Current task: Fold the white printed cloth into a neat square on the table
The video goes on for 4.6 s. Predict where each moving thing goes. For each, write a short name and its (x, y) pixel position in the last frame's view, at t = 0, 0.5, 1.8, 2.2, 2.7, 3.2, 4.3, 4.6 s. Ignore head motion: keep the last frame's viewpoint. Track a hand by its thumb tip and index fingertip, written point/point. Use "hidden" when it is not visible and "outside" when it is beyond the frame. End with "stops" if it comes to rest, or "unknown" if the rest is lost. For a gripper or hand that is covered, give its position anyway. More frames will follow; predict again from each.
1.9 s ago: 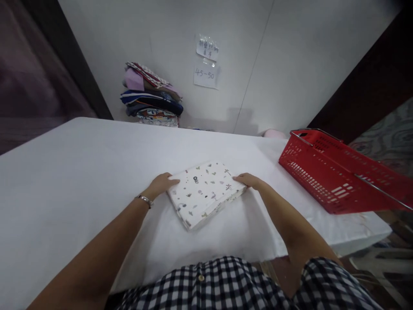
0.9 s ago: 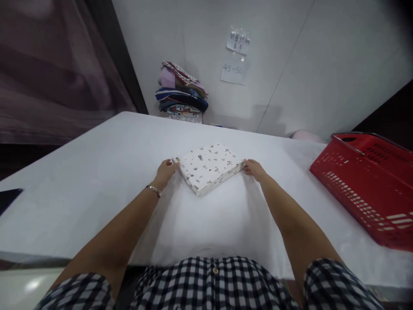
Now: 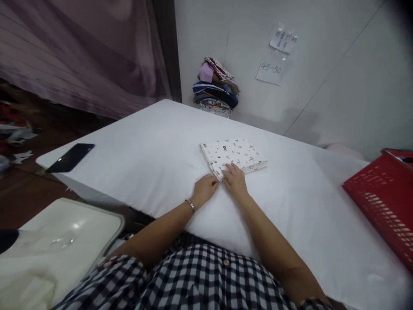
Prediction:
left hand: (217, 183)/(219, 185) (214, 179)/(217, 176) (217, 172)/(219, 171) (218, 172)/(220, 171) (216, 172)/(220, 170) (214, 178)/(220, 172) (216, 183)/(225, 175) (218, 180)/(224, 176)
right hand: (224, 178)/(221, 172) (231, 182)/(226, 182) (222, 178)/(219, 178) (221, 177)/(218, 177) (221, 177)/(218, 176) (222, 181)/(217, 180) (229, 179)/(224, 173) (267, 162)/(266, 161)

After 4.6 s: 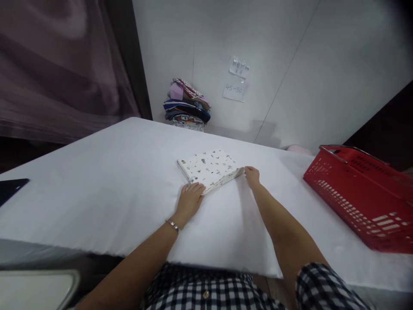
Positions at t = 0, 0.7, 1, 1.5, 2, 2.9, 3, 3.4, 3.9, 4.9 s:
folded white printed cloth: (210, 169) (208, 169) (207, 170) (208, 170) (212, 170) (227, 181) stops
left hand: (201, 195)/(207, 189) (201, 195)/(207, 190) (201, 195)/(207, 190) (205, 194)/(206, 190) (197, 186)/(190, 178) (203, 193)/(196, 178) (203, 192)/(196, 178) (202, 190)/(198, 177) (223, 193)/(222, 183) (214, 173)/(208, 166)
right hand: (244, 168)/(243, 168) (237, 167)/(241, 170) (237, 167)/(242, 169) (238, 169)/(240, 172) (241, 169)/(242, 171) (253, 194)/(257, 182) (246, 189)/(246, 176) (224, 206)/(222, 190) (234, 184)/(232, 176) (240, 182)/(241, 175)

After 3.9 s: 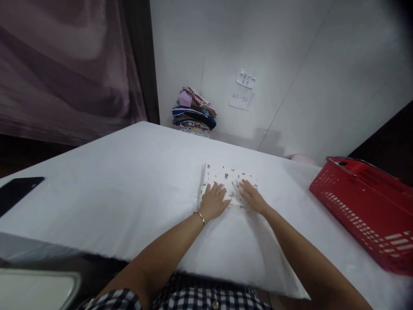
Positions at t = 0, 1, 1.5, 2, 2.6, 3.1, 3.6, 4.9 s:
left hand: (229, 201)/(228, 190) (220, 180)/(214, 172) (214, 168)/(207, 170) (212, 160)/(204, 160) (209, 178)/(202, 177) unknown
right hand: (240, 192)/(238, 184) (245, 190)/(246, 183) (250, 175)/(252, 178) (249, 172)/(250, 175) (252, 187)/(256, 187) (251, 193)/(257, 188) (256, 192)/(259, 191) (254, 195)/(256, 195)

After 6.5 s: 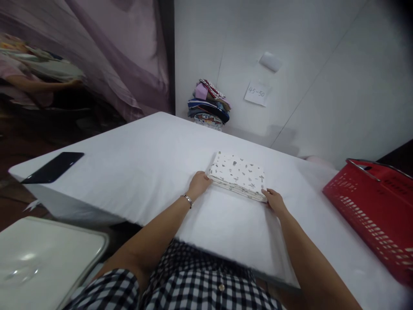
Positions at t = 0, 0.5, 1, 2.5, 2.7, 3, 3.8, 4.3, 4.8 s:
left hand: (211, 181)/(209, 182) (210, 182)/(208, 183) (206, 180)/(206, 183) (206, 179)/(206, 183) (207, 176)/(207, 181) (207, 174)/(207, 182) (209, 176)/(209, 173) stops
right hand: (262, 190)/(264, 190) (262, 190)/(264, 190) (262, 190)/(264, 189) (261, 190)/(263, 190) (261, 191)/(264, 190) (262, 190)/(263, 190) (262, 190)/(264, 189) (264, 188)/(263, 189) (265, 199)/(267, 193)

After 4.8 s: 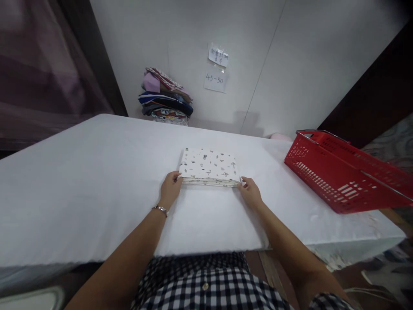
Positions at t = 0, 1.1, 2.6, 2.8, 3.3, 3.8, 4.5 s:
left hand: (180, 178)/(180, 174) (181, 180)/(181, 175) (197, 162)/(191, 155) (198, 162)/(191, 155) (198, 162)/(192, 155) (199, 156)/(194, 153) (192, 155)/(187, 150)
right hand: (239, 184)/(240, 178) (239, 184)/(237, 180) (221, 171)/(226, 165) (216, 165)/(221, 158) (218, 159)/(224, 154) (214, 159)/(218, 154) (224, 158)/(224, 156)

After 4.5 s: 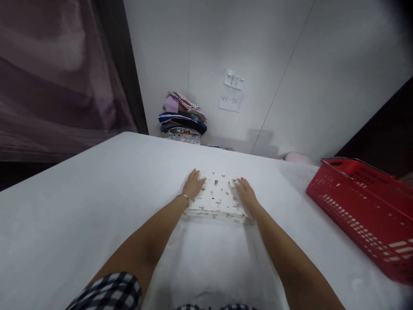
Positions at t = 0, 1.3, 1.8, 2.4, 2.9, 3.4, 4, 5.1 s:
folded white printed cloth: (219, 197) (234, 206) (234, 206) (236, 205) (235, 202) (236, 201) (232, 205) (215, 217)
left hand: (204, 178)/(199, 171) (219, 209)/(221, 212) (205, 207)/(202, 204) (202, 203)/(205, 205) (202, 198)/(203, 201) (205, 193)/(201, 191) (211, 191)/(205, 188) (195, 213)/(191, 207)
right hand: (238, 184)/(238, 180) (233, 197)/(232, 190) (215, 212)/(216, 201) (221, 213)/(218, 201) (213, 226)/(214, 207) (208, 228)/(212, 208) (264, 221)/(265, 215) (237, 221)/(245, 205)

